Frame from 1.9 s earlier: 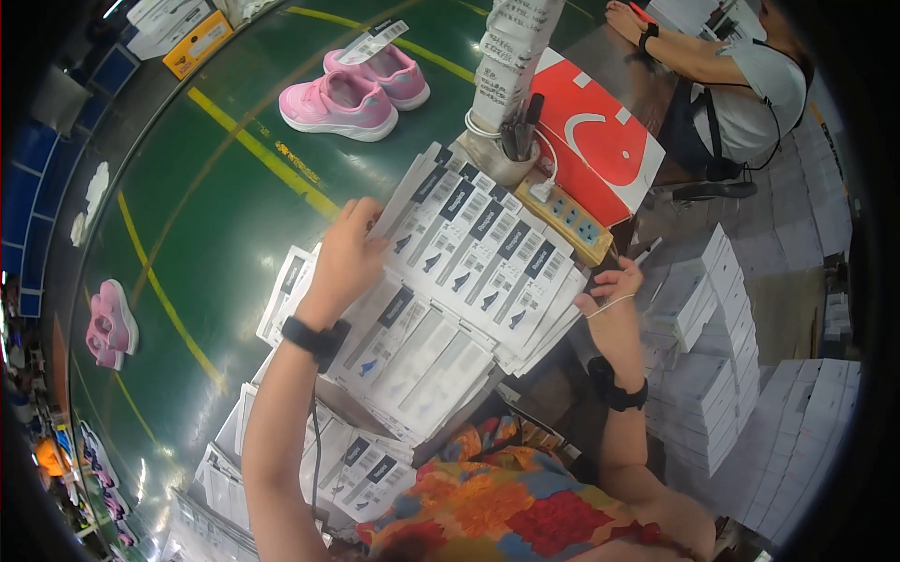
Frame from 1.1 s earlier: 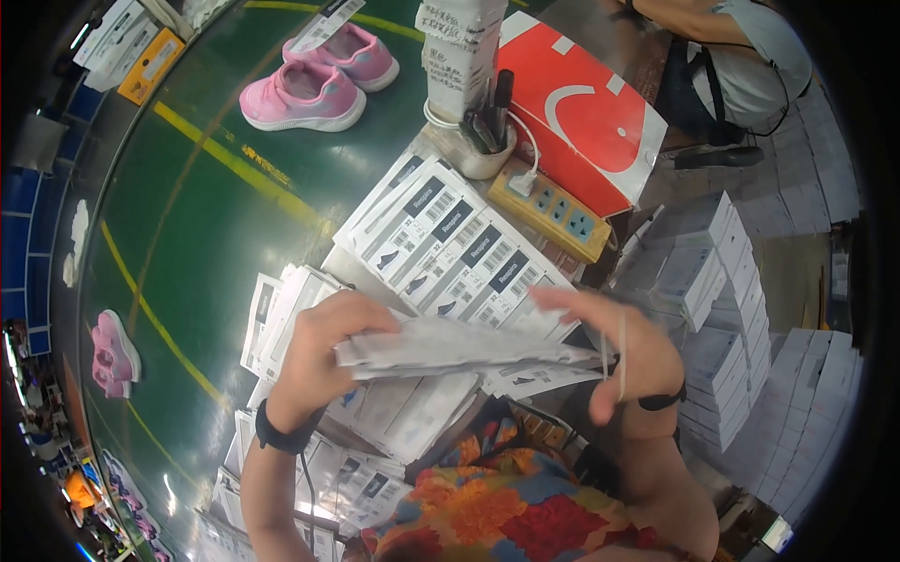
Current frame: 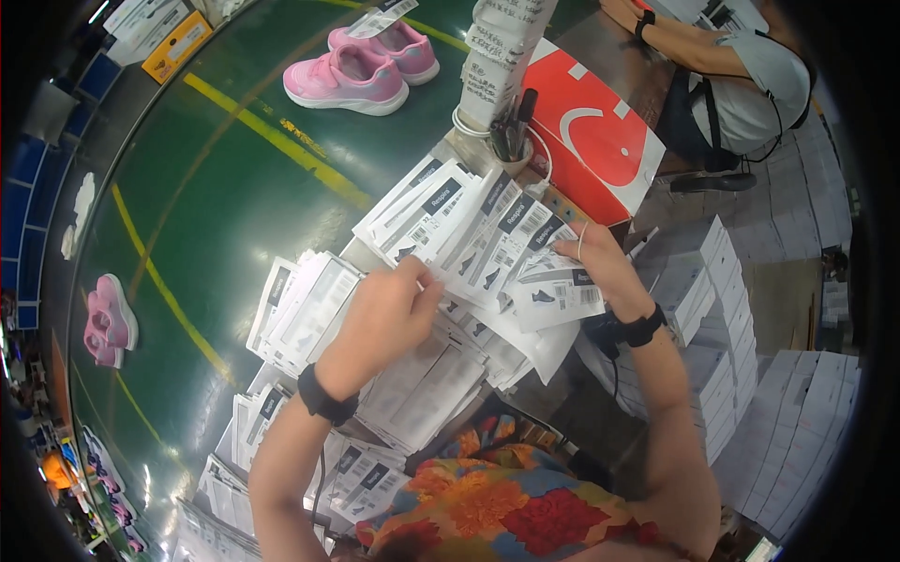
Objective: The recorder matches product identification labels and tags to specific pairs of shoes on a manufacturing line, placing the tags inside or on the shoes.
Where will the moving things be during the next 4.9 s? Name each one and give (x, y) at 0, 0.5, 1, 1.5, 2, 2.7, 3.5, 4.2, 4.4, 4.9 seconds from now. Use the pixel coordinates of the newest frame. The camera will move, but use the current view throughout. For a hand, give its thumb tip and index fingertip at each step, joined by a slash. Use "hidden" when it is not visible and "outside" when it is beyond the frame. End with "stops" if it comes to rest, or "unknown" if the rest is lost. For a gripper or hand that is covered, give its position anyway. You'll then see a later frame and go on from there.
printed shoe label sheets: (509, 261) (466, 273) (467, 266) (458, 243) stops
thin rubber band: (581, 242) (523, 247) (494, 237) (497, 303) (478, 171) (498, 177) hidden hidden hidden hidden
thick stack of partly used label sheets: (401, 379) (401, 379) (401, 379) (401, 379) (401, 379) (401, 379) (354, 381) (515, 285) (407, 364) (410, 390)
left hand: (436, 289)/(425, 289) (441, 301)/(431, 287) (470, 318)/(456, 266) (505, 358)/(483, 332) (456, 194)/(452, 214) (485, 171)/(474, 183) (314, 324)/(281, 291) (303, 485)/(165, 511) (391, 454)/(290, 391) (398, 464)/(352, 419)
right hand: (546, 249)/(534, 244) (498, 256)/(502, 244) (488, 257)/(476, 243) (480, 326)/(485, 305) (523, 192)/(520, 186) (519, 170)/(510, 155) (406, 366)/(386, 312) (492, 328)/(484, 285) (483, 376)/(466, 310) (451, 376)/(447, 349)

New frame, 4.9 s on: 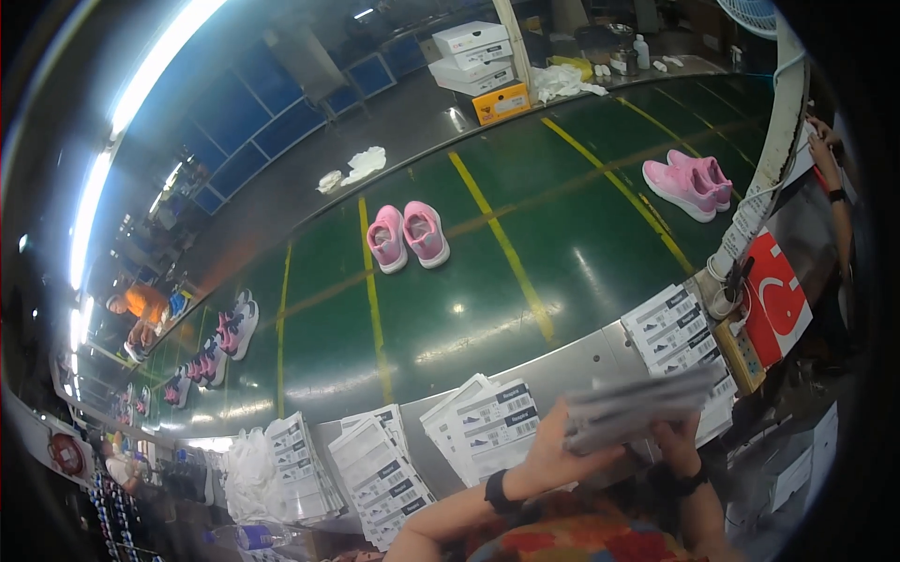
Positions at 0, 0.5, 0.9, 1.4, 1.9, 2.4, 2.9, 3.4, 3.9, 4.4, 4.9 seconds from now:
thick stack of partly used label sheets: (640, 407) (611, 403) (599, 397) stops
pink sneaker: (387, 239) (387, 239) (387, 239) (387, 239) (387, 239) (387, 239) (387, 239) (387, 239) (387, 239) (387, 239) (430, 213)
pink sneaker: (425, 235) (425, 235) (425, 235) (425, 235) (425, 235) (425, 235) (425, 235) (425, 235) (425, 235) (425, 235) (474, 198)
left hand: (612, 451)/(600, 408) (478, 490)/(453, 455) outside outside outside outside outside outside outside outside/(433, 554) (480, 489)/(441, 449)
right hand: (653, 421)/(655, 405) (633, 382)/(629, 373) (620, 425)/(619, 381) outside outside outside outside outside outside (503, 500)/(487, 482) (463, 221)/(441, 195)

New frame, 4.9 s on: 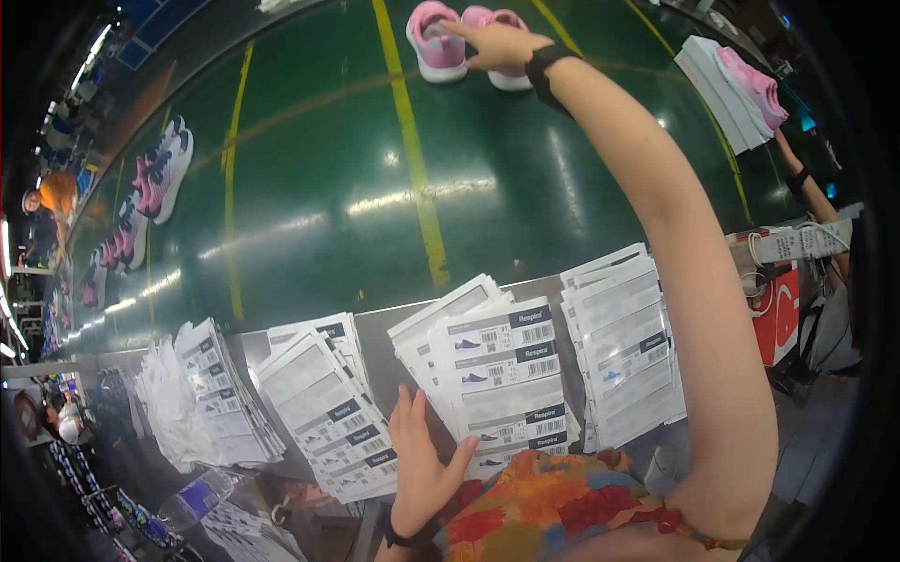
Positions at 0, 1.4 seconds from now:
pink sneaker: (437, 42) (468, 428)
pink sneaker: (502, 42) (558, 421)
left hand: (467, 441)/(420, 392) (459, 377)/(442, 365)
right hand: (468, 68)/(442, 29) (513, 334)/(528, 336)

